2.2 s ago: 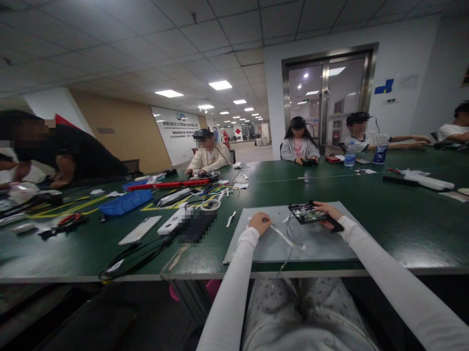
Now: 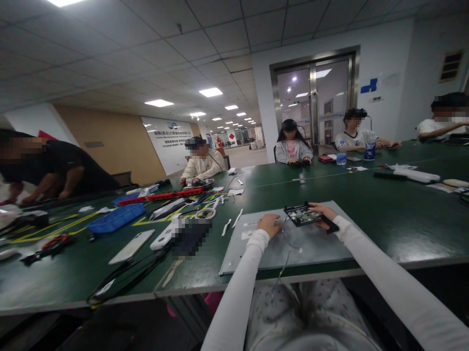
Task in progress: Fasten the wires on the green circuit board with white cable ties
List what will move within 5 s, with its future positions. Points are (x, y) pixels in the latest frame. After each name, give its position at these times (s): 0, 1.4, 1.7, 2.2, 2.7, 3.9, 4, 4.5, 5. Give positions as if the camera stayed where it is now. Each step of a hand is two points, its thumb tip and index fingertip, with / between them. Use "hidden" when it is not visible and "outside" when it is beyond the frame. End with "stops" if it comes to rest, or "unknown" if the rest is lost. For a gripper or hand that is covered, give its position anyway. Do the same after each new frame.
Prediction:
green circuit board in black frame with wires: (304, 215) (304, 214) (304, 214) (291, 222) hidden (284, 228) stops
white cable tie: (279, 220) (282, 217) (277, 208) (243, 202) (242, 200) (260, 211) (263, 211) (268, 212) (270, 219)
left hand: (281, 225)/(280, 218) (283, 222)/(282, 217) (271, 213)/(269, 209) (244, 210)/(242, 206) (243, 209)/(241, 205) (257, 217)/(256, 212) (258, 217)/(258, 213) (262, 219)/(263, 215) (266, 222)/(267, 219)
right hand: (310, 209)/(308, 203) (310, 209)/(308, 203) (311, 209)/(308, 203) (298, 215)/(297, 207) unknown

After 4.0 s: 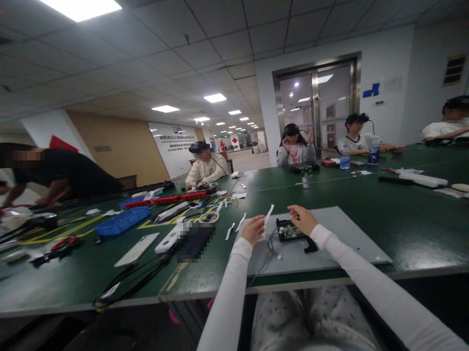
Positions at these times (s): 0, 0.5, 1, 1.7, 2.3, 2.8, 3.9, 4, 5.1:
white cable tie: (268, 214) (272, 216) (276, 223) (274, 223) (276, 224) (276, 225) (274, 223) (274, 223) (275, 231)
left hand: (262, 221)/(263, 217) (266, 223)/(267, 219) (270, 226)/(271, 222) (270, 228)/(269, 221) (271, 230)/(271, 222) (271, 229)/(271, 222) (268, 225)/(266, 223) (267, 224)/(266, 222) (269, 230)/(270, 226)
right hand: (294, 218)/(288, 210) (288, 220)/(280, 211) (289, 223)/(280, 217) (292, 225)/(282, 221) (289, 223)/(283, 220) (289, 223)/(285, 223) (288, 228)/(285, 226) (288, 228)/(285, 226) (286, 231)/(284, 232)

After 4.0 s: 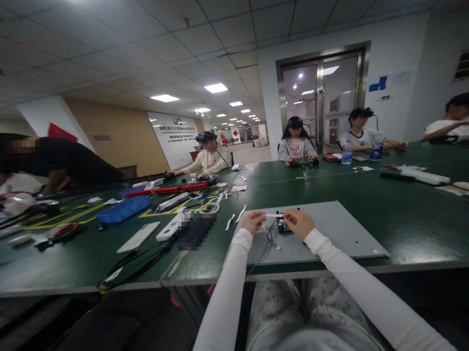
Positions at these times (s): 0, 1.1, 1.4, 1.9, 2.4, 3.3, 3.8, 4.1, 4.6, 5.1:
white cable tie: (273, 215) (274, 223) (273, 226) (272, 229) stops
left hand: (266, 216)/(265, 214) (268, 222)/(269, 218) (265, 222)/(267, 218) (266, 224)/(268, 218) (267, 226)/(269, 219) (266, 226)/(268, 219) (265, 225)/(266, 223) stops
right hand: (287, 220)/(284, 218) (284, 223)/(283, 224) (282, 230)/(279, 230) (282, 238)/(277, 239) (281, 240)/(278, 239) (282, 238)/(279, 238) (284, 237)/(274, 227) (283, 243)/(273, 231) (283, 241)/(275, 234) (284, 238)/(278, 237)

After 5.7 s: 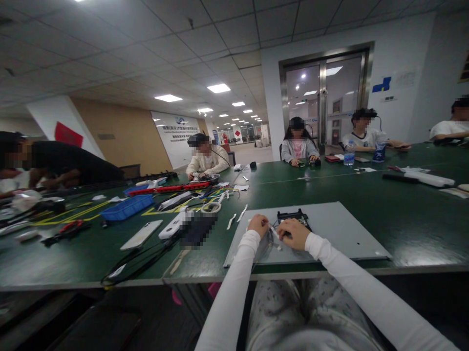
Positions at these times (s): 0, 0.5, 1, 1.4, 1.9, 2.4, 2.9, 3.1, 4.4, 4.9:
white cable tie: (243, 213) (243, 212) (243, 212) (249, 210) (258, 206) (257, 219) hidden hidden (263, 221) (261, 212)
left hand: (267, 225)/(268, 223) (248, 221)/(241, 221) (248, 220)/(243, 220) (250, 217)/(248, 213) (261, 218)/(264, 211) (254, 221)/(258, 214) (261, 229)/(270, 226) (260, 227)/(269, 224) (263, 225)/(269, 217) (258, 215)/(260, 210)
right hand: (286, 238)/(279, 237) (286, 238)/(279, 236) (285, 238)/(279, 236) (286, 237)/(279, 235) (291, 221)/(287, 210) (290, 221)/(286, 214) (290, 222)/(286, 215) (290, 222)/(286, 215) (291, 222)/(285, 216) (287, 226)/(281, 215)

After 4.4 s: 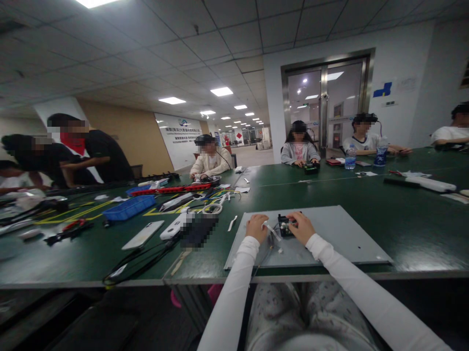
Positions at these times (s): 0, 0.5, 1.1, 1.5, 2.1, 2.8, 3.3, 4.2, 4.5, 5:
white cable tie: (265, 223) (263, 214) (268, 219) (281, 221) (304, 233) (304, 236) (310, 235) stops
left hand: (264, 228)/(270, 219) (260, 217)/(262, 213) (256, 218)/(259, 219) (265, 226)/(264, 227) (268, 223)/(271, 220) (292, 240)/(299, 235) (304, 250)/(306, 239) (305, 250)/(307, 242) (305, 250)/(307, 241) (310, 250)/(308, 238)
right hand: (292, 225)/(286, 219) (288, 228)/(282, 218) (286, 227)/(282, 215) (294, 217)/(293, 215) (319, 226)/(319, 221) (320, 228)/(318, 225) (322, 227)/(320, 224) (319, 233)/(317, 228) stops

